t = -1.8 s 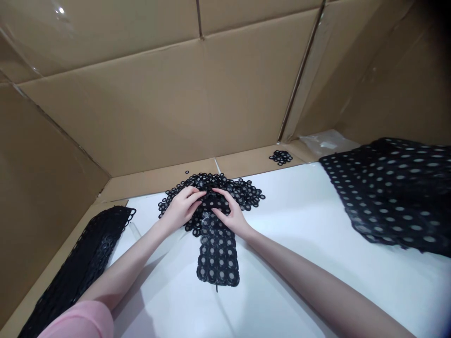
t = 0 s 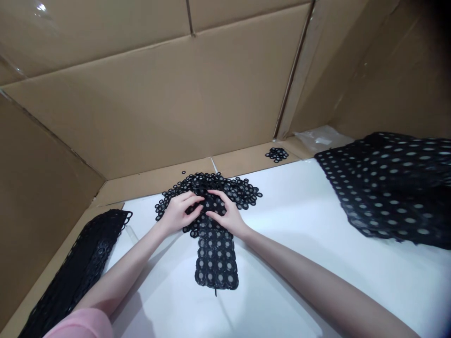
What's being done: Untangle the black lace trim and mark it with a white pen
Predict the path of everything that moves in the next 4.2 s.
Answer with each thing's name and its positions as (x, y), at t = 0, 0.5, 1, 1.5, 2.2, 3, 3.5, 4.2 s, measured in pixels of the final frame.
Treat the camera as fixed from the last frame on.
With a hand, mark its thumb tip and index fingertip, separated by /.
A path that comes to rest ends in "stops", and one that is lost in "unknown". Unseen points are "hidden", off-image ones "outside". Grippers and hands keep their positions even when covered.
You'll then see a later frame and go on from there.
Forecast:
left hand: (200, 206)/(204, 201) (205, 209)/(208, 206) (204, 207)/(208, 204) (192, 192)/(198, 196) (189, 185)/(194, 183) (209, 208)/(215, 205) (211, 208)/(217, 205) (214, 206)/(208, 213)

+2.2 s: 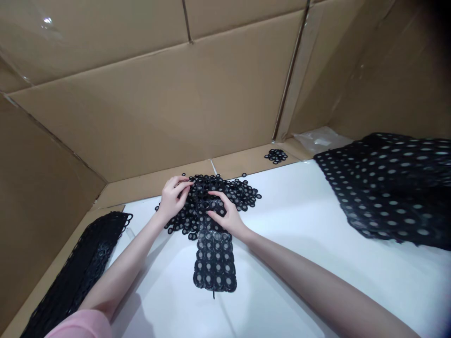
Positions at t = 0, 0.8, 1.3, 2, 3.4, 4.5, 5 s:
left hand: (188, 187)/(194, 185) (208, 209)/(215, 207) (211, 209)/(216, 206) (213, 208)/(207, 214) (208, 218)/(209, 202) (200, 210)/(204, 202) (200, 213)/(205, 209)
right hand: (210, 211)/(209, 194) (212, 214)/(206, 193) (212, 214)/(206, 190) (214, 214)/(208, 190) (214, 202)/(220, 182) (206, 216)/(211, 186) (207, 215)/(208, 188)

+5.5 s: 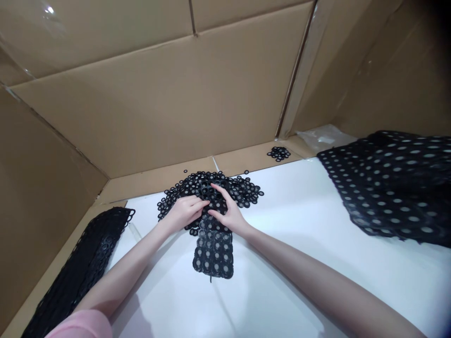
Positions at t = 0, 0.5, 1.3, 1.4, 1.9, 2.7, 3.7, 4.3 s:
left hand: (202, 207)/(209, 204) (202, 207)/(208, 206) (197, 205)/(204, 192) (195, 202)/(202, 192) (206, 210)/(212, 205) (207, 209)/(210, 209) (195, 190)/(198, 179) (208, 211)/(215, 205)

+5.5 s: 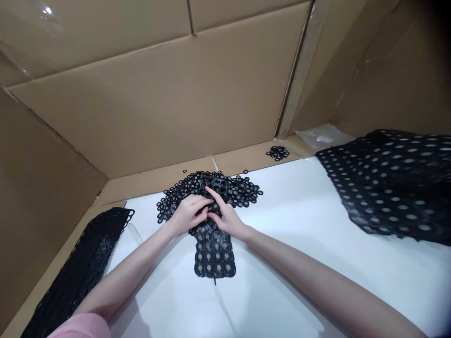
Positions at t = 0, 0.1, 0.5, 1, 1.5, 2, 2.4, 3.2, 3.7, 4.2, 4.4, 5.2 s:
black perforated lace strip: (214, 237) (214, 237) (215, 236) (214, 237) (215, 236) (216, 233) (216, 224) (215, 225) (212, 227) (212, 229) stops
left hand: (207, 209)/(213, 205) (210, 211)/(216, 205) (213, 209)/(212, 211) (213, 209)/(212, 213) (208, 201)/(212, 204) (181, 176)/(187, 178) (181, 184)/(185, 175) (210, 215)/(210, 206) (206, 209)/(206, 210) (209, 211)/(208, 207) (208, 210)/(206, 209) (209, 209)/(209, 210)
right hand: (210, 214)/(206, 189) (213, 214)/(206, 188) (215, 214)/(205, 190) (215, 216)/(204, 191) (210, 213)/(207, 188) (211, 211)/(209, 187) (214, 201)/(219, 182) (212, 206)/(212, 189) (207, 214)/(208, 196) (208, 214)/(207, 196) (207, 215)/(205, 198) (208, 214)/(206, 200)

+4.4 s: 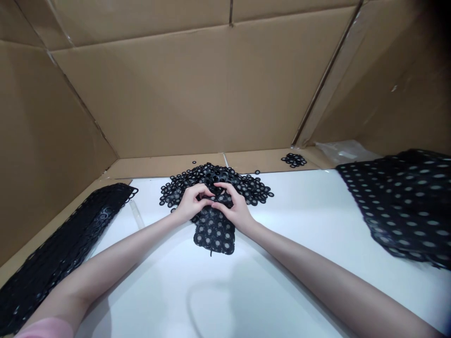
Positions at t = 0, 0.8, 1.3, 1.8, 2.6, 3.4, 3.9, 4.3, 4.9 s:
black perforated lace strip: (215, 218) (217, 220) (218, 219) (219, 219) (215, 218) (218, 224) (218, 225) (218, 224) (218, 209)
left hand: (213, 200)/(212, 198) (215, 198)/(214, 199) (215, 196)/(212, 198) (191, 167)/(188, 167) (218, 198)/(222, 189) (218, 198)/(223, 192) (219, 199)/(219, 204) (213, 189)/(216, 194) (198, 177)/(205, 168)
right hand: (213, 202)/(214, 185) (213, 202)/(214, 188) (213, 203)/(213, 186) (215, 203)/(216, 185) (218, 201)/(221, 177) (218, 205)/(219, 176) (220, 208)/(213, 180) (216, 207)/(214, 179) (221, 194)/(227, 174)

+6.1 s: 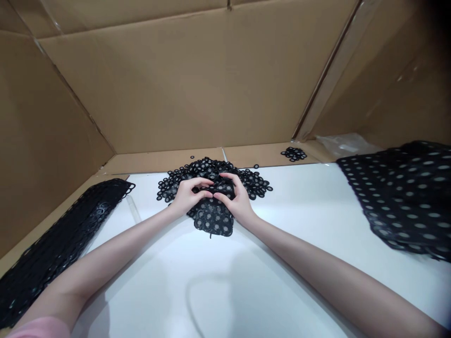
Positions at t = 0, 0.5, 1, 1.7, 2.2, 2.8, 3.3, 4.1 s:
left hand: (212, 193)/(213, 186) (214, 193)/(210, 192) (211, 189)/(214, 189) (195, 170)/(197, 170) (208, 190)/(215, 186) (210, 191)/(216, 192) (208, 186)/(215, 186) (204, 198)/(211, 198)
right hand: (216, 193)/(221, 176) (214, 194)/(220, 177) (216, 193)/(219, 175) (216, 195)/(217, 178) (213, 196)/(219, 175) (214, 197)/(214, 174) (213, 200)/(213, 173) (212, 202)/(211, 176)

